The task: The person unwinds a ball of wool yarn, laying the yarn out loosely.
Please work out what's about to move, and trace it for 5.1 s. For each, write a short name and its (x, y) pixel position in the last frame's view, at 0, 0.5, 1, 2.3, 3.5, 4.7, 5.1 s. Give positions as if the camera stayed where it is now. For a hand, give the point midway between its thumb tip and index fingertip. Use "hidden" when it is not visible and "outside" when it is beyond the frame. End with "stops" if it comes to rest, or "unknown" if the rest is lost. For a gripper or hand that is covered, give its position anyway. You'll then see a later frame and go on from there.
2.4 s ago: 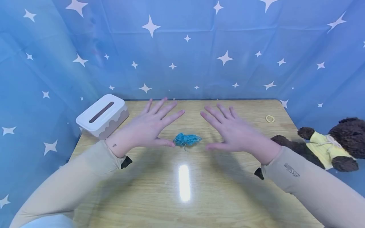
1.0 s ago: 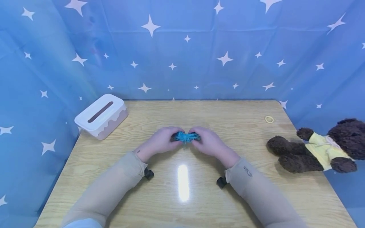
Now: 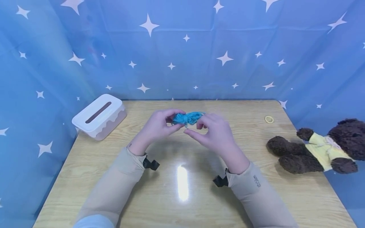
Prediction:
turquoise yarn bundle: (186, 118) (186, 116) (186, 123) (186, 120) (179, 112) (179, 115) (184, 118)
left hand: (189, 121) (188, 118) (189, 124) (186, 120) (183, 113) (180, 117) (186, 120)
right hand: (197, 130) (192, 124) (202, 120) (225, 120) (244, 117) (250, 125) (235, 136)

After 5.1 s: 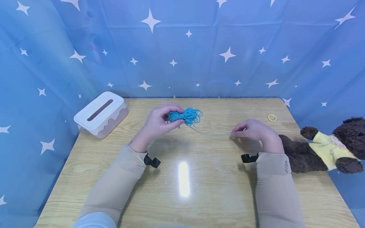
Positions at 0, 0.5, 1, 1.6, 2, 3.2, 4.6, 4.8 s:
right hand: (237, 134) (225, 126) (192, 129) (210, 123) (224, 112) (265, 99) (240, 127) (230, 122)

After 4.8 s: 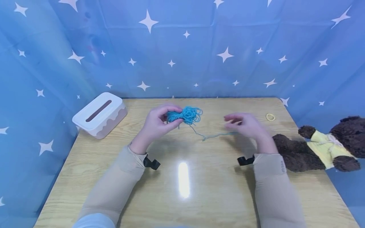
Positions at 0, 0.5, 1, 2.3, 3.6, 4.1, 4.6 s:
turquoise yarn bundle: (185, 116) (184, 115) (182, 112) (184, 120) (176, 111) (181, 114) (183, 115)
left hand: (186, 118) (186, 117) (185, 114) (185, 121) (176, 113) (182, 116) (183, 117)
right hand: (228, 122) (194, 126) (202, 127) (254, 98) (267, 108) (236, 119) (198, 121)

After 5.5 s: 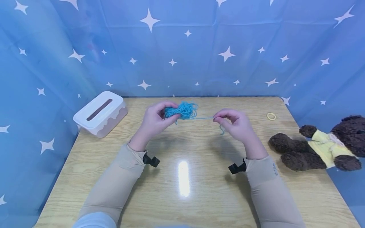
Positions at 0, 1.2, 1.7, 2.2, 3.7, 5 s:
right hand: (220, 119) (253, 108) (252, 118) (229, 115) (243, 103) (274, 96)

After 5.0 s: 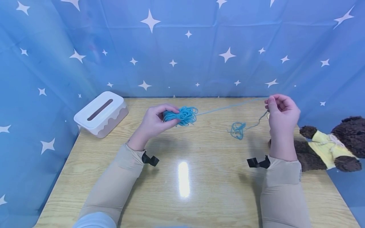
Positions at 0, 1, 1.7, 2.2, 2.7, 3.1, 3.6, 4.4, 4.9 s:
right hand: (274, 96) (241, 116) (207, 121) (237, 107) (256, 104) (265, 109) (252, 121) (217, 118) (205, 124)

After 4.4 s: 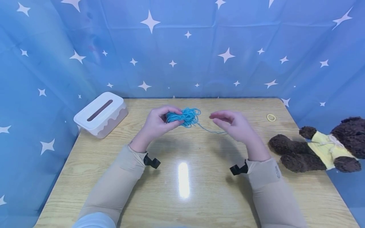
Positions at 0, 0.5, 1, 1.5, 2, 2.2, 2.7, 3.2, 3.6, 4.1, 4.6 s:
right hand: (217, 119) (204, 125) (229, 113) (244, 107) (255, 102) (261, 101) (262, 110) (234, 116) (205, 121) (218, 117) (240, 106)

